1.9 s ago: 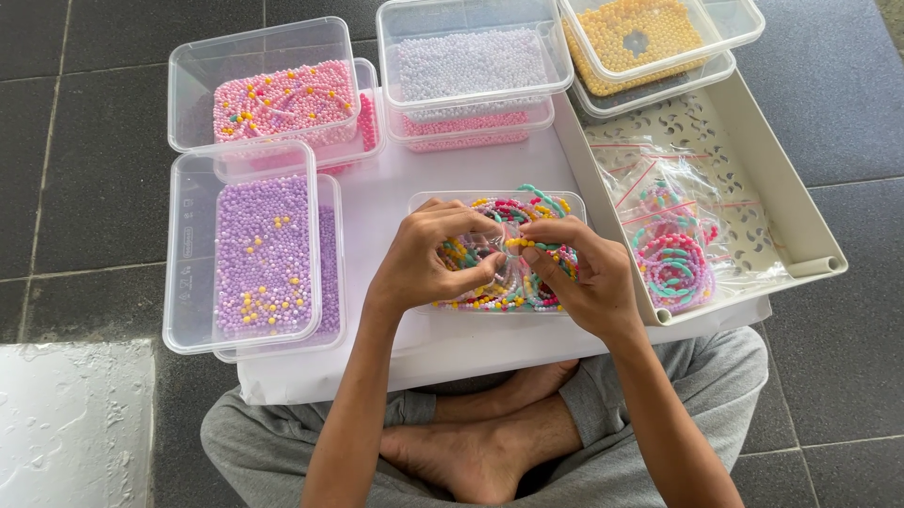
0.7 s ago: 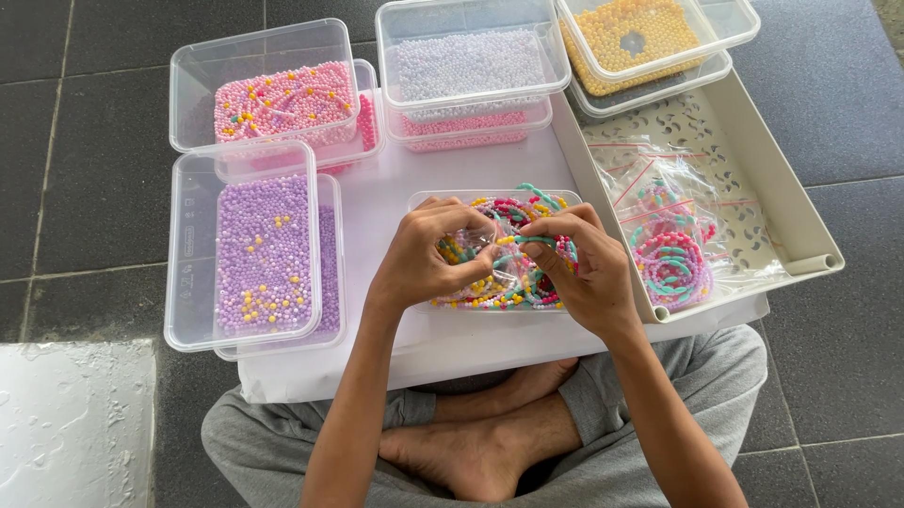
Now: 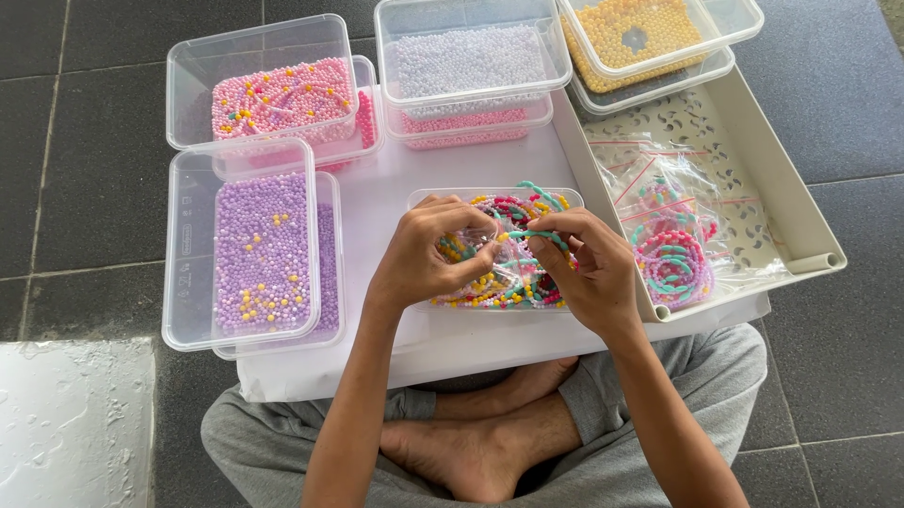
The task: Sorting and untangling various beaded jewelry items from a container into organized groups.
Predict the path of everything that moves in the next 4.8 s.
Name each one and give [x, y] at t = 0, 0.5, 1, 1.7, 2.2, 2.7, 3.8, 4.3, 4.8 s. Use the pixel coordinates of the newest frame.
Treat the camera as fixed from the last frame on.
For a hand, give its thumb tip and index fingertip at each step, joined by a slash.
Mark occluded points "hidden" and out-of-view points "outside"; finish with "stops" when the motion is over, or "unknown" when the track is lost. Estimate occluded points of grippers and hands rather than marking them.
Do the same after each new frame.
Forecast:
yellow and teal beaded necklace: [506, 244] [498, 246] [499, 246] [496, 247] [497, 251] [493, 250] stops
right hand: [533, 243]/[530, 221] [522, 253]/[512, 231] [534, 249]/[528, 225] [529, 257]/[523, 233] [529, 258]/[521, 238] [526, 257]/[516, 239] [523, 256]/[520, 233] [524, 251]/[517, 235] [532, 249]/[525, 233]

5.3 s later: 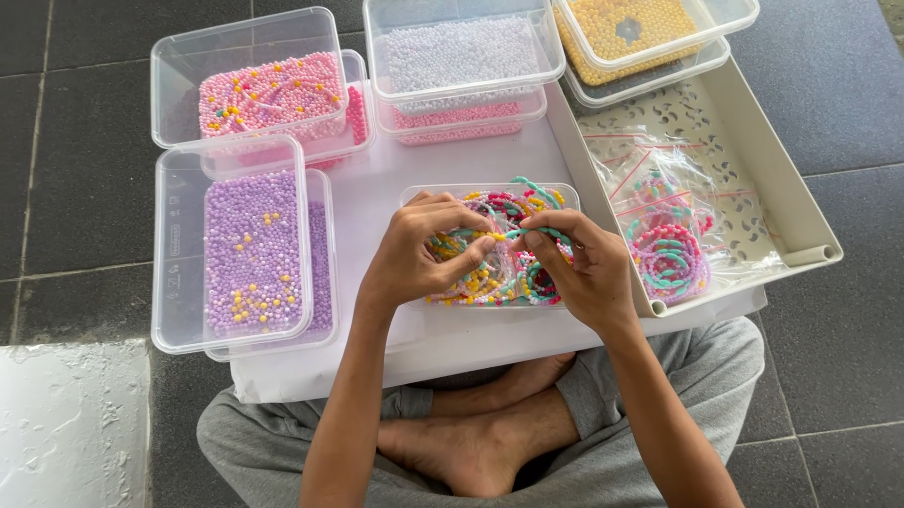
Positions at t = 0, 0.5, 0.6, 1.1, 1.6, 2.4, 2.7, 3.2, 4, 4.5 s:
small clear zip bag: [472, 257] [473, 256] [472, 256] [473, 258] [473, 258] [475, 258] [475, 255] [477, 251] [484, 243] [492, 252]
left hand: [491, 251]/[495, 230] [491, 250]/[495, 229] [492, 251]/[496, 229] [490, 250]/[494, 230] [486, 249]/[489, 225] [483, 246]/[493, 231] [486, 236]/[490, 223] [491, 225]/[496, 213] [497, 239]/[495, 194] [482, 227]/[494, 229]
right hand: [526, 243]/[525, 224] [528, 249]/[524, 232] [524, 251]/[520, 235] [525, 252]/[521, 234] [515, 257]/[499, 247] [511, 264]/[509, 254] [507, 259]/[496, 253] [513, 260]/[502, 240] [517, 267]/[513, 245] [540, 258]/[518, 240]

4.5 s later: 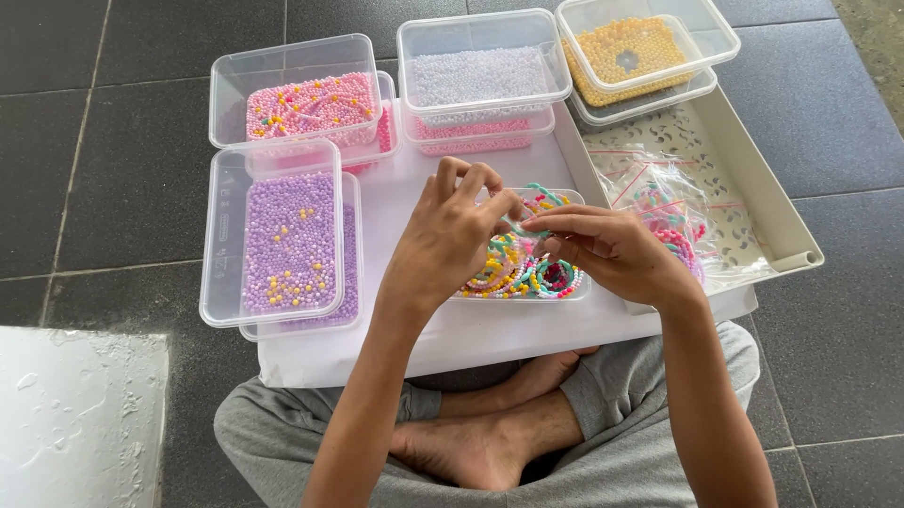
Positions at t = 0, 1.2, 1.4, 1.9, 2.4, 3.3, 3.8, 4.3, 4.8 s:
left hand: [501, 218]/[511, 219] [510, 244]/[508, 239] [521, 239]/[523, 237] [528, 232]/[537, 222] [522, 211]/[521, 174] [503, 215]/[498, 188] [497, 207]/[492, 194] [493, 208]/[493, 201] [484, 195]/[483, 189]
right hand: [553, 246]/[532, 230] [535, 247]/[530, 247] [527, 241]/[538, 227] [531, 249]/[527, 244] [545, 241]/[541, 244] [546, 240]/[541, 232] [553, 229]/[542, 216] [550, 234]/[545, 231] [547, 221]/[541, 215]

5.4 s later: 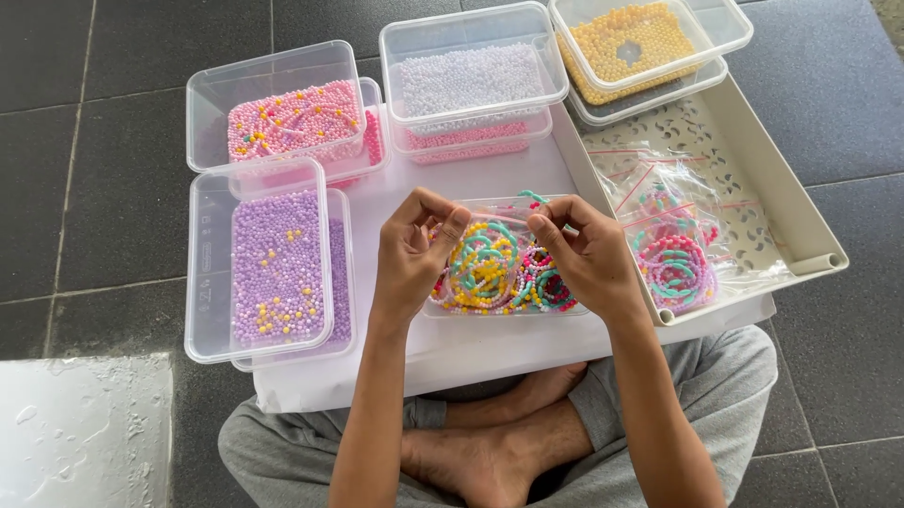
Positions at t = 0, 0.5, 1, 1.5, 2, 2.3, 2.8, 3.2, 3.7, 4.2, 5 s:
small clear zip bag: [484, 260] [488, 261] [487, 266] [487, 268] [493, 245] [491, 255] [474, 257] [497, 245] [649, 235] [658, 260] [660, 260]
yellow and teal beaded necklace: [484, 264] [487, 267] [486, 270] [486, 272] [490, 250] [489, 258] [472, 260] [497, 249] [649, 245] [656, 266] [659, 266]
left hand: [467, 216]/[464, 212] [485, 228]/[488, 218] [490, 240]/[495, 226] [496, 249]/[496, 232] [497, 254]/[493, 225] [507, 275]/[495, 215] [509, 269]/[489, 249] [436, 227]/[484, 212] [510, 286]/[506, 239] [503, 282]/[500, 246] [490, 270]/[495, 251]
right hand: [534, 222]/[529, 224] [529, 241]/[521, 240] [524, 247]/[518, 244] [514, 248]/[509, 244] [539, 225]/[529, 207] [532, 233]/[516, 222] [520, 241]/[510, 225] [544, 222]/[537, 226] [686, 191]/[694, 197] [670, 228]/[674, 221] [618, 197]/[617, 190]

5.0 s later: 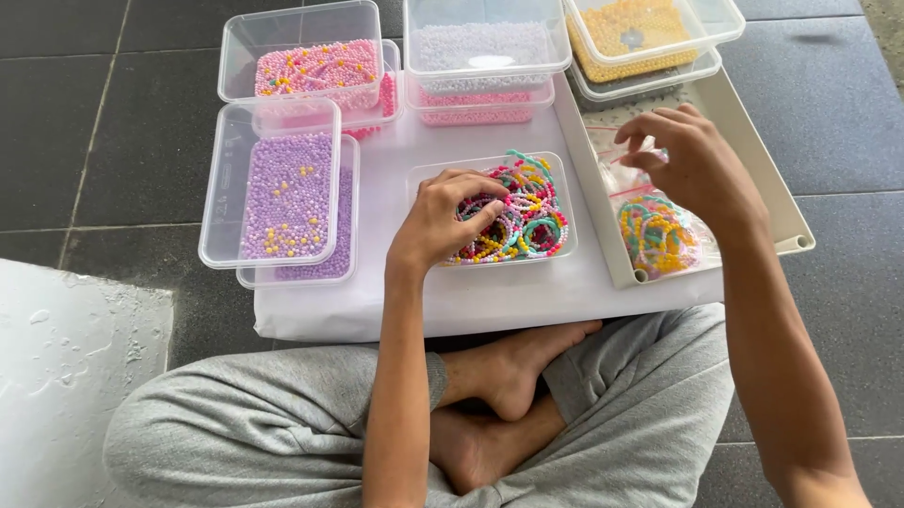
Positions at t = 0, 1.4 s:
right hand: [622, 159]/[622, 152] [681, 172]/[676, 137]

